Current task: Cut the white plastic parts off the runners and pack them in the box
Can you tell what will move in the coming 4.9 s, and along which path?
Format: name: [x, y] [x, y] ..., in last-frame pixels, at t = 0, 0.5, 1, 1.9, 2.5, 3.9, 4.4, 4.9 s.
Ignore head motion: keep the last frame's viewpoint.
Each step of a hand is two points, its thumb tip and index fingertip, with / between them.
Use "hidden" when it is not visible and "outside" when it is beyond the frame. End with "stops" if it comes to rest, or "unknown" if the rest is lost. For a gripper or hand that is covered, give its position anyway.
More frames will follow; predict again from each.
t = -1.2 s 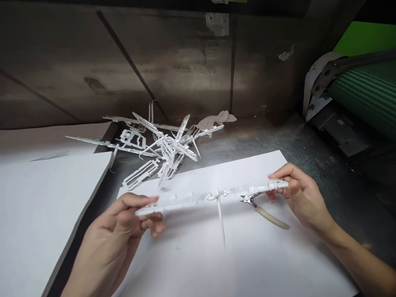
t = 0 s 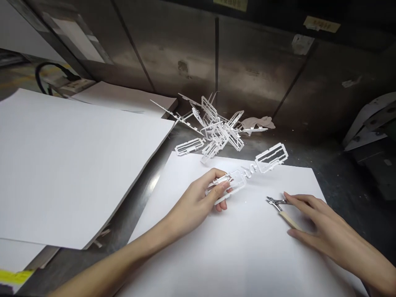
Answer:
white rectangular plastic frame: [228, 186] [244, 206] [247, 212] [240, 214] [223, 203] stops
white rectangular plastic frame: [272, 158] [302, 179] [297, 187] [292, 185] [287, 198] [253, 199] [254, 200] [253, 203]
white S-shaped plastic runner: [249, 171] [270, 189] [269, 197] [282, 185] [318, 194] [283, 188] stops
beige-handled cutters: [283, 209] [283, 222] [275, 217] [277, 213] [339, 195] [282, 211] stops
left hand: [232, 182]/[231, 189] [244, 201]/[244, 207] [248, 209]/[248, 214] [242, 223]/[241, 198] [247, 218]/[252, 189] [236, 210]/[240, 175] [237, 211]/[245, 178] [237, 213]/[249, 185]
right hand: [289, 227]/[282, 196] [273, 227]/[262, 213] [276, 223]/[265, 230] [279, 221]/[279, 237] [298, 197]/[310, 194] [283, 218]/[273, 223] [284, 217]/[272, 225] [280, 217]/[276, 231]

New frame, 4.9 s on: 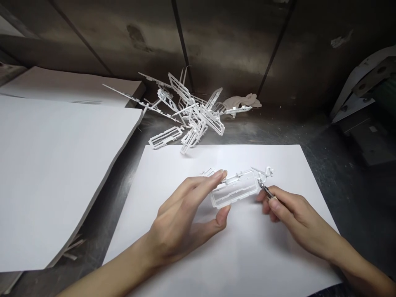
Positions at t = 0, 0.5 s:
white S-shaped plastic runner: [265, 173] [260, 179]
beige-handled cutters: [269, 193] [267, 203]
left hand: [221, 202]/[224, 172] [228, 203]/[232, 176]
right hand: [267, 199]/[264, 212] [263, 208]/[260, 210]

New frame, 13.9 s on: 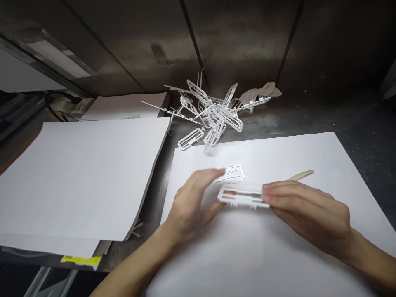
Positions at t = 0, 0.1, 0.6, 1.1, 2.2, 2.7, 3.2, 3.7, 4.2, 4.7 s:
white rectangular plastic frame: [230, 175] [230, 175] [222, 170] [219, 176] [243, 191] [227, 180] [236, 189] [244, 194] [244, 189] [225, 173]
white rectangular plastic frame: [245, 196] [257, 184] [247, 198] [251, 194] [258, 197] [251, 184] [269, 191] [255, 191] [253, 189] [265, 177]
left hand: [226, 192]/[224, 166] [224, 187]/[216, 157] [218, 180]/[218, 151] [215, 184]/[212, 168] [234, 191]/[236, 182] [213, 188]/[227, 186] [227, 187]/[226, 168] [235, 193]/[236, 174] [228, 183]/[234, 172] [208, 168]/[210, 159]
right hand: [274, 204]/[265, 202] [276, 193]/[272, 186] [268, 197]/[267, 193] [269, 189]/[270, 184] [270, 189]/[267, 192] [288, 194]/[278, 197] [279, 190]/[279, 179] [271, 185]/[263, 174] [270, 185]/[262, 169] [278, 175]/[269, 164]

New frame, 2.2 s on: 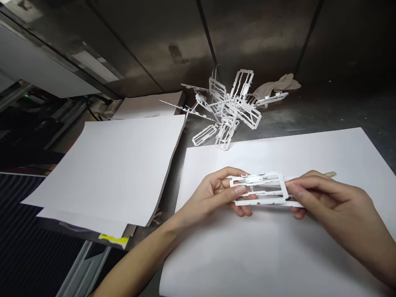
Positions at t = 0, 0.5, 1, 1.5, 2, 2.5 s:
white rectangular plastic frame: [257, 189] [241, 177] [249, 187] [258, 192] [258, 187] [238, 170]
white rectangular plastic frame: [278, 195] [271, 180] [293, 189] [275, 189] [271, 186] [285, 175]
left hand: [248, 188]/[250, 180] [227, 184]/[242, 182] [241, 184]/[240, 164] [250, 190]/[250, 172] [242, 180]/[248, 169] [222, 164]/[224, 155]
right hand: [288, 189]/[284, 192] [309, 195]/[298, 197] [298, 190]/[299, 179] [289, 185]/[279, 173] [288, 184]/[278, 167] [297, 173]/[286, 162]

